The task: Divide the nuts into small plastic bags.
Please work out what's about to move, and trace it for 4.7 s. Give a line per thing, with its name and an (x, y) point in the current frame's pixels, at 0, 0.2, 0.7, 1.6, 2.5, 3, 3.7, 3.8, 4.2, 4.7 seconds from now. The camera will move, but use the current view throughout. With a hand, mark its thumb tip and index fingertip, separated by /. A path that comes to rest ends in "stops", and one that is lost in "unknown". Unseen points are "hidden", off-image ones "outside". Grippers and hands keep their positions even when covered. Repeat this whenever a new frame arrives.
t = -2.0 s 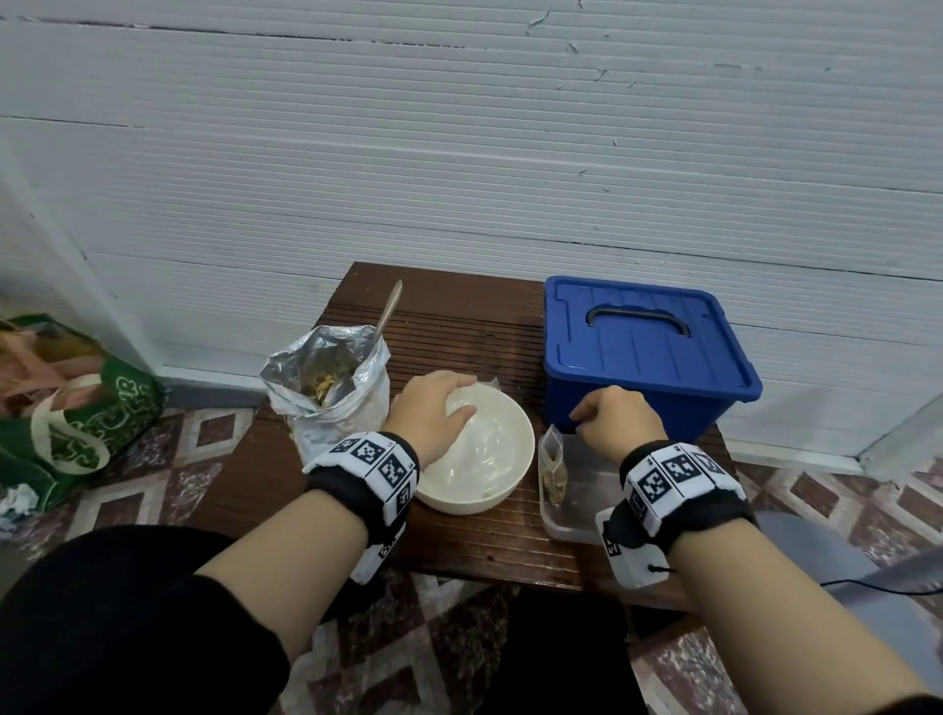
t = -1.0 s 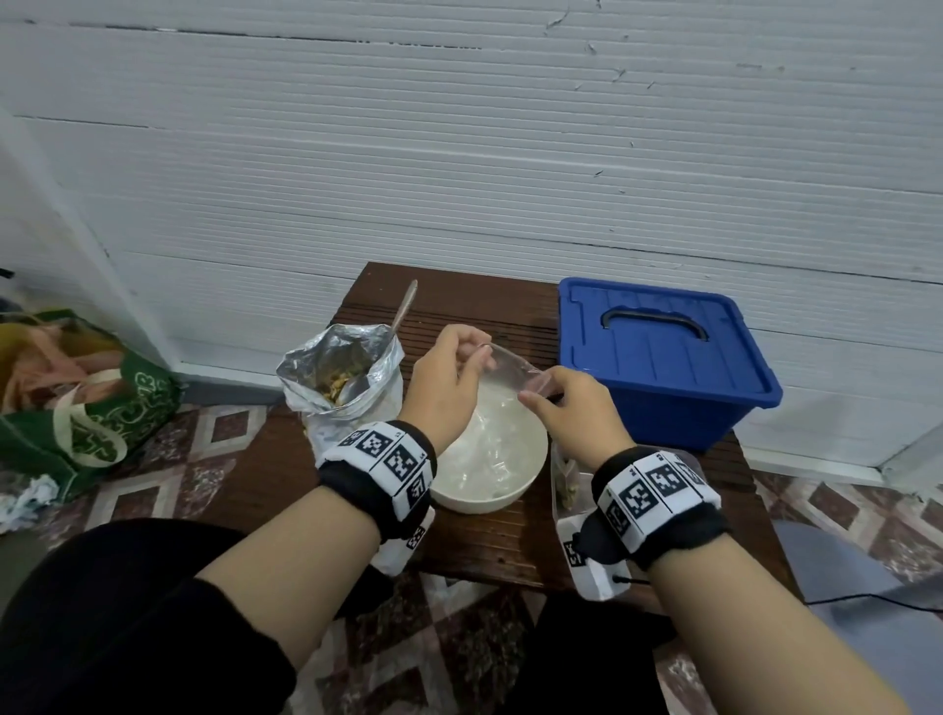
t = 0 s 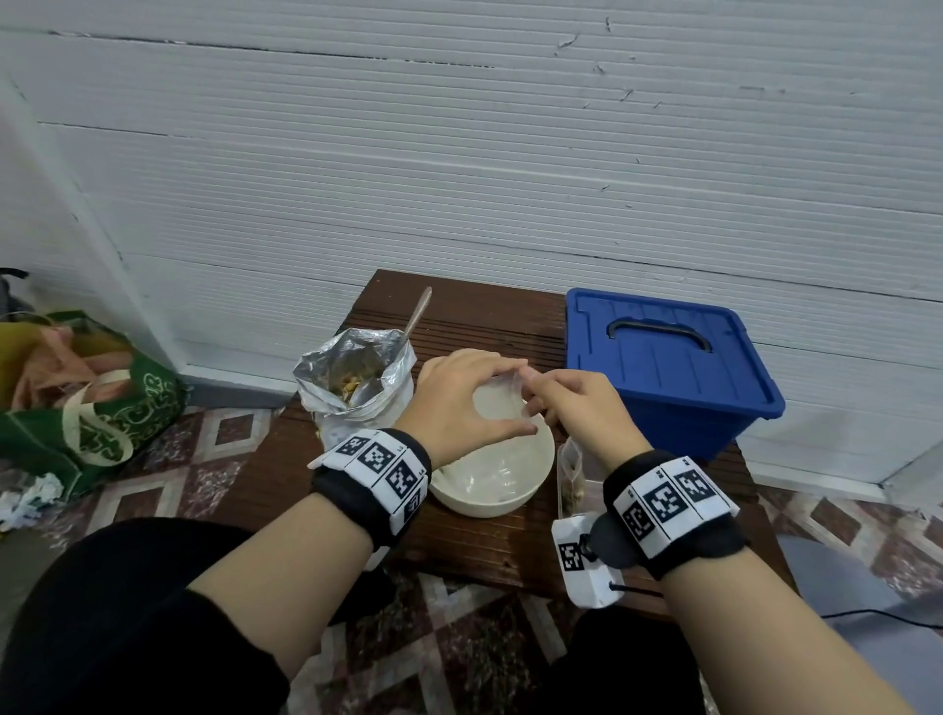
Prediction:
metal spoon: (404, 338) (404, 338) (404, 338) (404, 338) (404, 338) (398, 337) (390, 355) (398, 352) (416, 341) (435, 310)
small clear plastic bag: (500, 398) (493, 398) (493, 398) (497, 399) (337, 293) (301, 344) (314, 352) (316, 351) (299, 344) (328, 357)
left hand: (541, 433)/(528, 366) (535, 437)/(518, 367) (531, 437)/(519, 366) (527, 431)/(512, 369) (371, 312)/(346, 266) (341, 357)/(320, 325) (351, 365)/(331, 331) (352, 364)/(332, 331) (334, 356)/(314, 323) (364, 372)/(348, 337)
right hand: (523, 373)/(514, 398) (520, 383)/(513, 403) (519, 384)/(515, 405) (520, 379)/(521, 399) (466, 331)/(458, 340) (401, 306)/(406, 308) (397, 332)/(384, 348) (411, 322)/(395, 340) (453, 296)/(431, 315) (479, 266)/(456, 284)

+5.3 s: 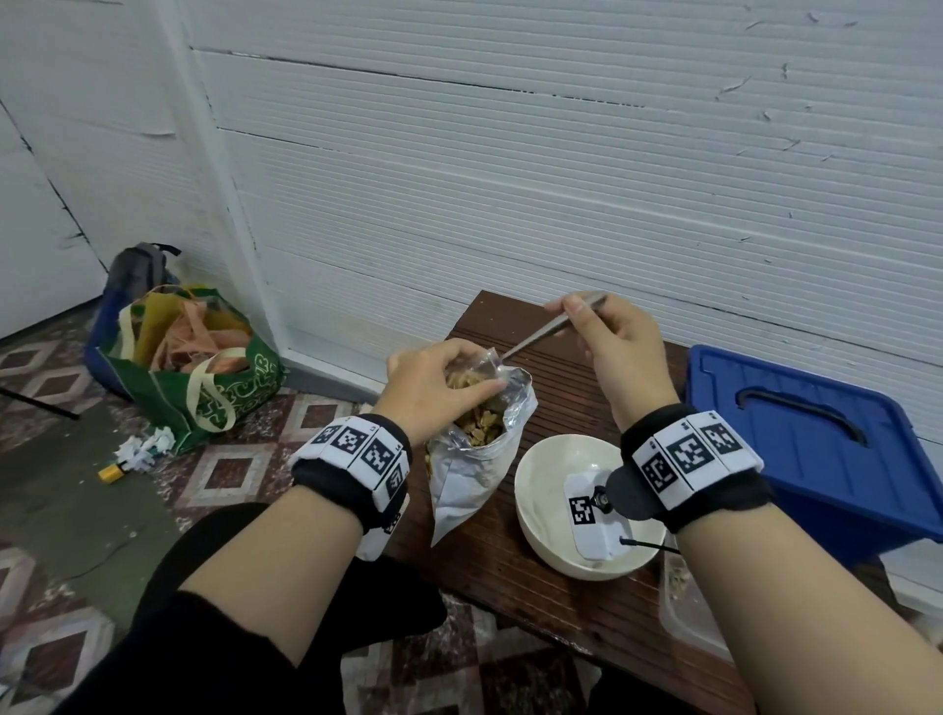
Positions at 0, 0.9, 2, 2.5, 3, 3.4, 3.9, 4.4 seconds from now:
metal spoon: (532, 339) (510, 379) (522, 381) (550, 377) (547, 352) (533, 328) (548, 350) (497, 382)
small clear plastic bag: (470, 377) (453, 369) (451, 372) (436, 368) (463, 382) (465, 369) (451, 362) (451, 363)
left hand: (516, 386)/(492, 373) (477, 376)/(464, 358) (475, 381)/(463, 362) (465, 381)/(451, 355) (500, 403)/(486, 366) (500, 380)/(481, 361) (475, 371)/(460, 354) (478, 372)/(464, 356)
right hand: (572, 301)/(549, 311) (510, 367)/(505, 374) (546, 365)/(526, 384) (605, 347)/(583, 369) (592, 310)/(572, 331) (570, 290)/(549, 301) (588, 303)/(567, 318) (499, 378)/(491, 387)

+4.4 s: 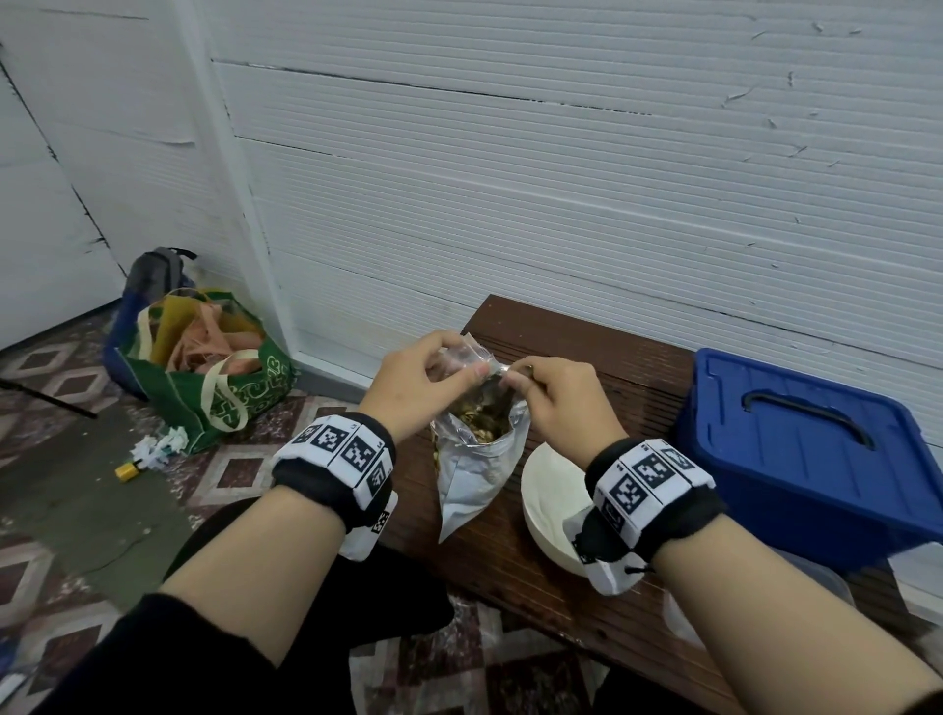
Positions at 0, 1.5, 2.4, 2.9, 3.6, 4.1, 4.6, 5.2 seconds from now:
metal spoon: (504, 380) (584, 343) (553, 350) (546, 348) (541, 320) (574, 324) (519, 386) (533, 381)
small clear plastic bag: (460, 361) (464, 374) (473, 381) (476, 380) (480, 369) (469, 368) (469, 368) (502, 361)
left hand: (486, 370)/(472, 355) (492, 387)/(477, 362) (504, 405)/(491, 369) (506, 401)/(493, 370) (503, 386)/(484, 360) (494, 376)/(475, 362) (495, 378)/(478, 362) (524, 358)/(514, 324)
right hand: (507, 376)/(499, 385) (643, 301)/(613, 311) (596, 305)/(570, 321) (581, 305)/(560, 321) (576, 272)/(558, 289) (613, 266)/(595, 284) (535, 351)/(536, 371) (570, 312)/(572, 324)

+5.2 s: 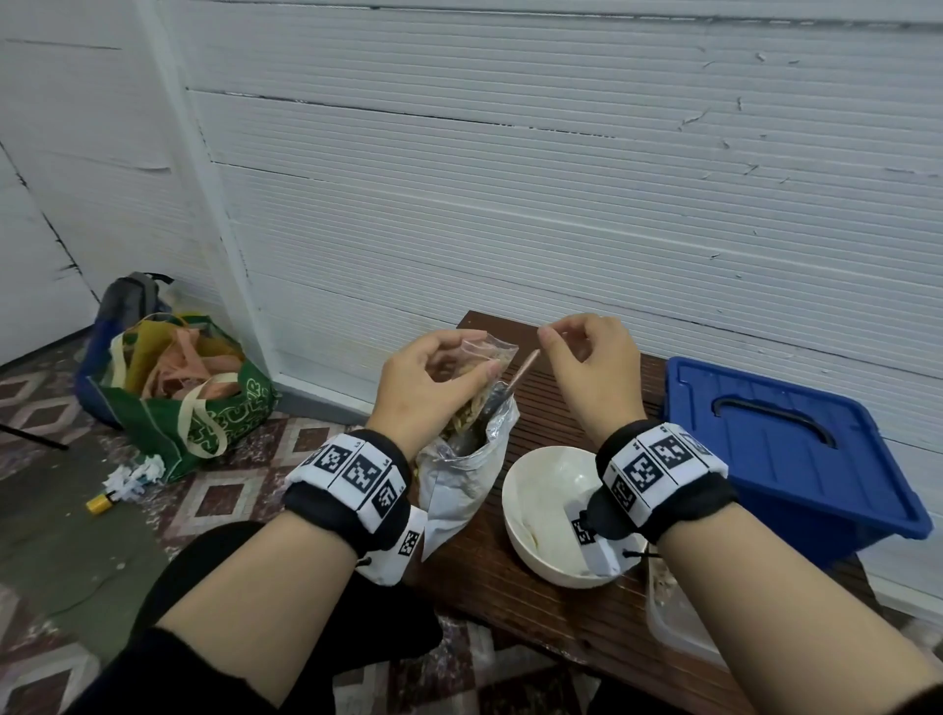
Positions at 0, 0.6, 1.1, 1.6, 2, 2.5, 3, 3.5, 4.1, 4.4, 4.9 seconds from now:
silver foil bag of nuts: (463, 469) (463, 469) (463, 469) (463, 469) (463, 469) (458, 456) (463, 456) (463, 450) stops
small clear plastic bag: (474, 376) (628, 410) (724, 544) (697, 573) (695, 561) (691, 544) stops
left hand: (497, 373)/(487, 340) (623, 413)/(602, 357) (622, 480)/(622, 460) (595, 492)/(598, 474) (545, 414)/(555, 408) (431, 385)/(432, 397) (430, 391)/(421, 389) (434, 414)/(407, 394) (428, 409)/(401, 408) (411, 428)/(390, 414) (413, 431)/(419, 424)
right hand: (540, 326)/(543, 338) (643, 366)/(643, 388) (746, 507)/(762, 543) (699, 526)/(709, 551) (614, 424)/(613, 441) (504, 429)/(521, 408) (510, 446)/(530, 425) (523, 407)/(524, 390) (516, 417)/(523, 402) (519, 428)/(521, 409) (522, 429)/(526, 402)

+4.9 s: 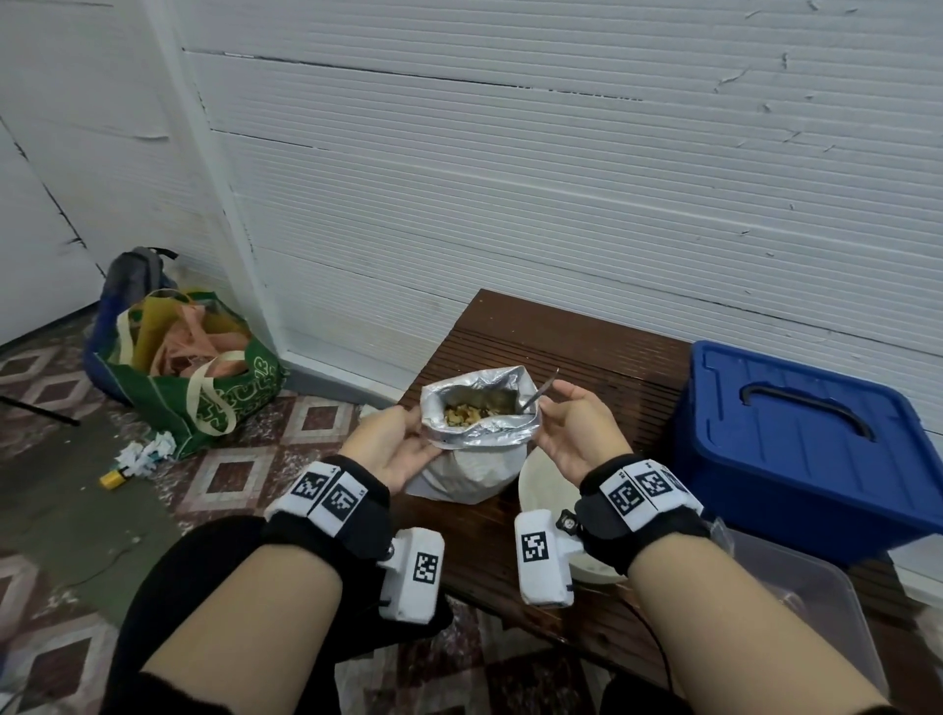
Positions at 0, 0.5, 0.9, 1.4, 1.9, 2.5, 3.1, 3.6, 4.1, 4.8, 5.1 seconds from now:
silver foil bag of nuts: (476, 436) (477, 439) (478, 445) (485, 448) (485, 448) (483, 459) stops
small clear plastic bag: hidden hidden hidden hidden (559, 526) (560, 467) (562, 460) (538, 415) (515, 408) (507, 381) (489, 367)
left hand: (425, 419)/(431, 411) (479, 388)/(476, 362) (463, 391)/(445, 363) (472, 397)/(449, 363) (485, 406)/(469, 374) (533, 414)/(524, 381) (546, 426)/(540, 420) (518, 402)/(509, 397) (503, 379)/(512, 334) (537, 437)/(546, 338) (528, 400)/(520, 330)
right hand: (540, 418)/(544, 389) (517, 418)/(548, 406) (494, 412)/(550, 372) (564, 410)/(567, 375) (525, 533)/(543, 533) (571, 450)/(578, 465) (558, 426)/(561, 430) (553, 447)/(553, 444) (548, 397)/(540, 398) (523, 372)/(552, 340) (539, 356)/(544, 358)

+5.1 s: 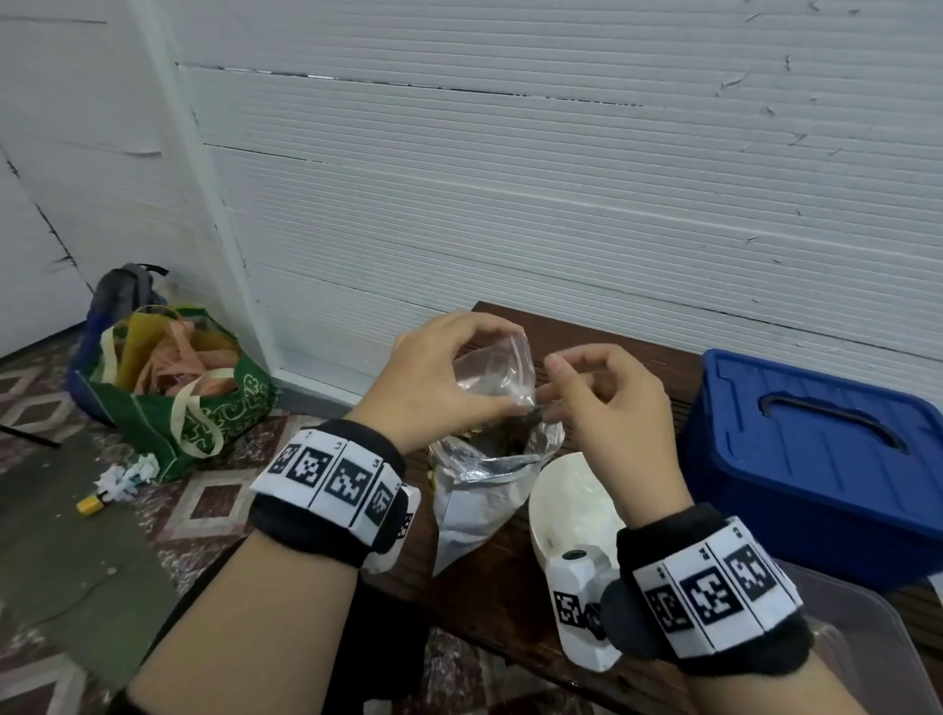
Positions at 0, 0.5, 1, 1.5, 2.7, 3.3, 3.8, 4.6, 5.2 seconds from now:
silver foil bag of nuts: (485, 478) (485, 478) (485, 478) (488, 467) (515, 463) stops
metal spoon: (554, 423) (554, 423) (554, 423) (554, 423) (572, 399) (569, 422) (593, 440) (616, 413) (602, 397)
small clear plastic bag: (494, 374) (499, 389) (486, 350) (456, 370) (489, 384) (491, 396) (494, 396) (490, 392) (504, 407)
left hand: (537, 411)/(527, 333) (531, 440)/(535, 350) (527, 381)/(516, 312) (501, 375)/(474, 379) (528, 402)/(510, 370) (529, 422)/(510, 379) (535, 425)/(522, 380) (529, 424)/(512, 373) (542, 443)/(527, 390)
right hand: (548, 362)/(554, 363) (538, 379)/(532, 403) (568, 370)/(556, 388) (542, 445)/(538, 468) (583, 372)/(574, 377) (586, 408)/(570, 414) (628, 414)/(614, 433) (681, 390)/(655, 388) (661, 367)/(639, 366)

